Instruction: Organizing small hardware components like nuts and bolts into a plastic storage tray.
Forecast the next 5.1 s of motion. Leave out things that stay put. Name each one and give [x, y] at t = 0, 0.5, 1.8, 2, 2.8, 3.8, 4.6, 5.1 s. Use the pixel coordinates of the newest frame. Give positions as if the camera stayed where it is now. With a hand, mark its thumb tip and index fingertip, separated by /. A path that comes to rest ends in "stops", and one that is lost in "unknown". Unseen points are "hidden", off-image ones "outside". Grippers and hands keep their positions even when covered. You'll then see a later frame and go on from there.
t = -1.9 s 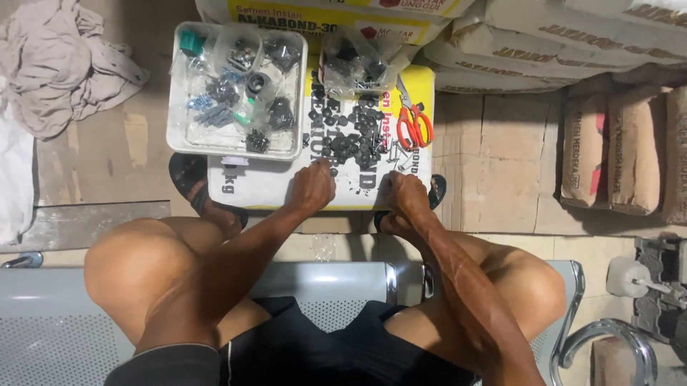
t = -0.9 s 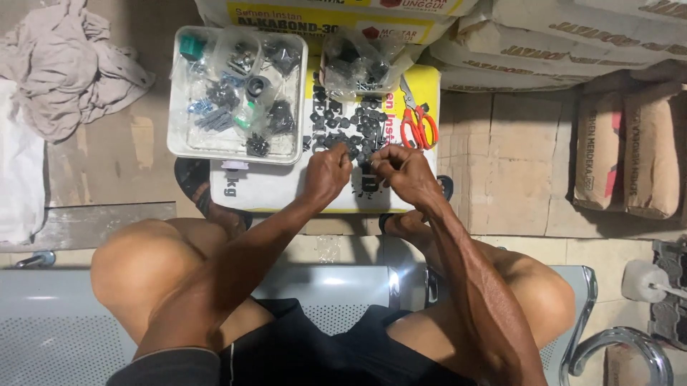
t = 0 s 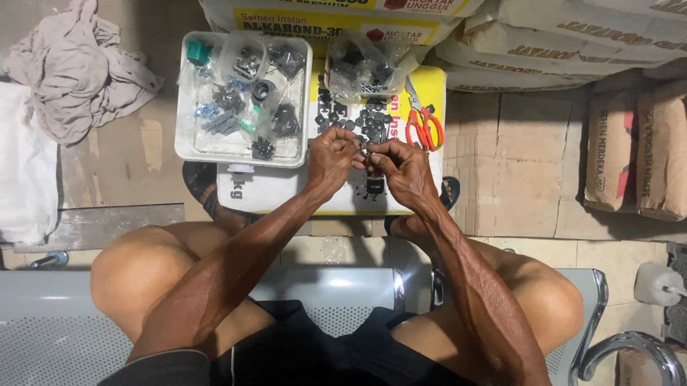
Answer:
small metal nail: [365, 153] [373, 141] hidden hidden hidden hidden hidden hidden
small black plastic clip: hidden hidden hidden hidden [364, 149] [364, 141] [355, 116] hidden
small metal nail: hidden hidden hidden hidden [387, 150] [369, 146] [361, 119] hidden
left hand: [354, 142]/[356, 138] [364, 139]/[371, 138] [346, 170]/[349, 164] [355, 159]/[359, 159] [360, 152]/[359, 155] [357, 130]/[358, 128] [346, 114]/[354, 112] [348, 130]/[344, 133]
right hand: [373, 156]/[367, 148] [377, 143]/[374, 132] [391, 146]/[387, 147] [394, 146]/[388, 146] [390, 150]/[387, 145] [375, 147]/[368, 139] [356, 121]/[358, 108] [347, 160]/[348, 142]

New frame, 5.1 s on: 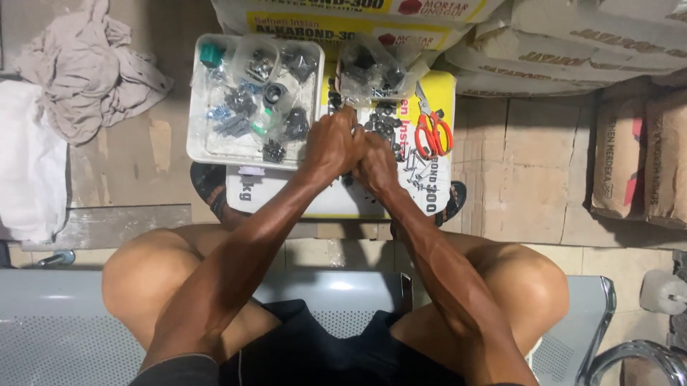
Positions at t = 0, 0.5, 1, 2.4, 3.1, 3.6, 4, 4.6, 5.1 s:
small black plastic clip: hidden hidden hidden [375, 143] [369, 128] hidden hidden hidden hidden
small metal nail: hidden hidden hidden [384, 152] [375, 129] hidden hidden hidden hidden
left hand: [360, 133]/[356, 135] [351, 165]/[353, 170] [359, 167]/[360, 170] [371, 139]/[371, 134] [364, 131]/[374, 130] [356, 130]/[352, 127] [358, 169]/[359, 171] [371, 153]/[375, 155] [369, 137]/[369, 133]
right hand: [355, 162]/[357, 144] [394, 157]/[392, 155] [395, 151]/[390, 153] [389, 154]/[383, 144] [378, 131]/[377, 122] [363, 150]/[361, 142] [389, 167]/[389, 165] [397, 152]/[392, 143] [389, 155]/[386, 145]

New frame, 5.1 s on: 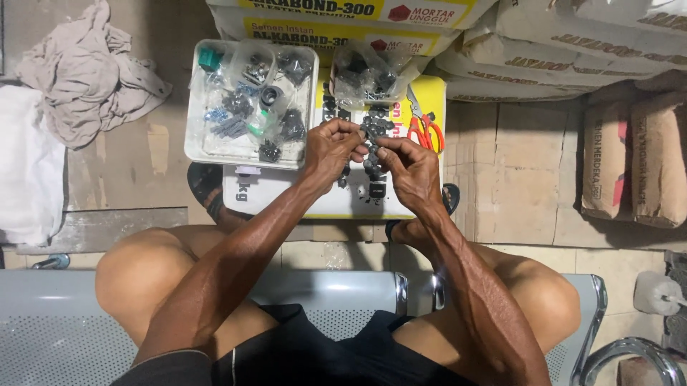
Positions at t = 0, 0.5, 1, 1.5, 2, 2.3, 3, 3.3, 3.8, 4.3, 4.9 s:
small metal nail: [376, 148] [379, 133] hidden hidden hidden hidden hidden hidden hidden hidden hidden
left hand: [361, 135]/[361, 131] [370, 135]/[373, 130] [346, 125]/[347, 122] [342, 126]/[347, 129] [363, 168]/[371, 166] [366, 164]/[366, 166] [352, 132]/[353, 120] [351, 132]/[352, 124] [351, 128]/[351, 124] stops
right hand: [380, 151]/[377, 141] [379, 139]/[375, 130] [350, 141]/[346, 135] [362, 146]/[359, 142] [402, 159]/[396, 159] [398, 161]/[395, 157] [378, 153]/[375, 136] [370, 152]/[366, 139] [372, 145]/[366, 135] stops

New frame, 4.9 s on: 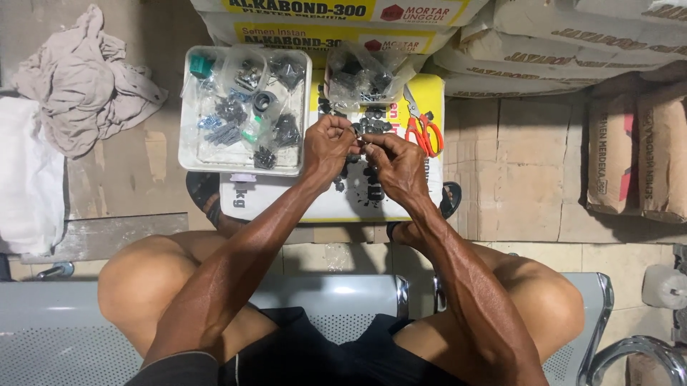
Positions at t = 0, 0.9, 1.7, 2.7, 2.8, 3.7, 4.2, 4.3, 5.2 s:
small black plastic clip: [357, 135] [353, 130] [354, 131] [345, 124] [346, 124] hidden hidden hidden hidden
small metal nail: [363, 142] [359, 138] [358, 136] [350, 122] [350, 122] hidden hidden hidden hidden
left hand: [349, 129]/[347, 126] [345, 130]/[347, 124] [346, 124]/[355, 123] [340, 121]/[351, 119] [338, 124]/[351, 120] [373, 174]/[378, 172] [383, 171]/[387, 172] [382, 172]/[387, 171] [350, 133]/[352, 125]
right hand: [370, 145]/[364, 135] [364, 144]/[359, 136] [360, 140]/[356, 130] [353, 124]/[350, 116] [354, 125]/[351, 118] [408, 153]/[408, 152] [401, 153]/[403, 153] [401, 155]/[402, 154] [373, 145]/[368, 134]

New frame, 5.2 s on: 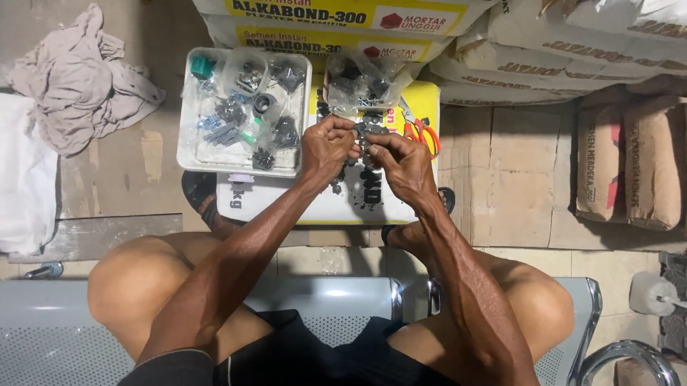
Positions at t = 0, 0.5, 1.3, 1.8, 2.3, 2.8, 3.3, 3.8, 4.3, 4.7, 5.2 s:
small metal nail: hidden hidden hidden hidden hidden hidden [366, 158] [368, 157] [371, 138] stops
left hand: [349, 135]/[351, 128] [350, 132]/[356, 128] [341, 139]/[349, 137] [348, 151]/[349, 151] [368, 177]/[373, 175] [368, 168]/[367, 171] [360, 136]/[360, 133] [369, 140]/[367, 136] [359, 124]/[357, 121] [354, 124]/[350, 119] [364, 132]/[366, 128]
right hand: [372, 148]/[367, 137] [370, 145]/[363, 137] [350, 139]/[352, 135] [372, 153]/[372, 148] [403, 174]/[396, 171] [393, 171]/[394, 169] [369, 164]/[370, 164] [369, 164]/[370, 161] [374, 142]/[376, 130] [367, 146]/[366, 132] [367, 139]/[369, 126]

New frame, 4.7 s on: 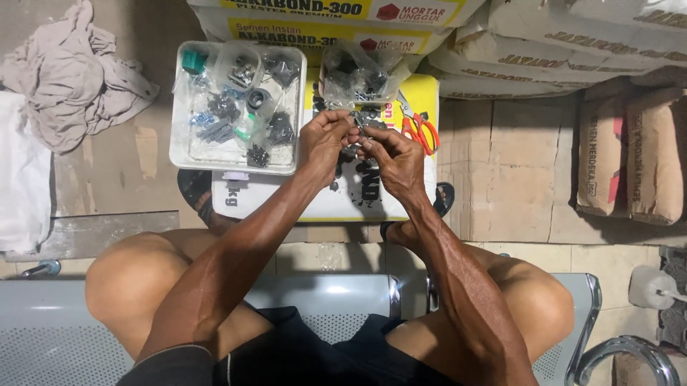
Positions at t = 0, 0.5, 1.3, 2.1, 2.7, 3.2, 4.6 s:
small black plastic clip: hidden hidden hidden hidden [347, 138] [364, 140] hidden
small metal nail: hidden hidden hidden hidden [356, 152] [372, 139] hidden
left hand: [351, 120]/[347, 114] [361, 128]/[364, 124] [339, 151]/[342, 156] [362, 164]/[361, 170] [343, 138]/[343, 132] [360, 141]/[366, 136] [364, 170]/[365, 172]
right hand: [364, 142]/[363, 128] [364, 135]/[367, 123] [378, 142]/[378, 133] [402, 170]/[395, 165] [359, 157]/[356, 143] [368, 146]/[371, 131] [400, 175]/[394, 177]

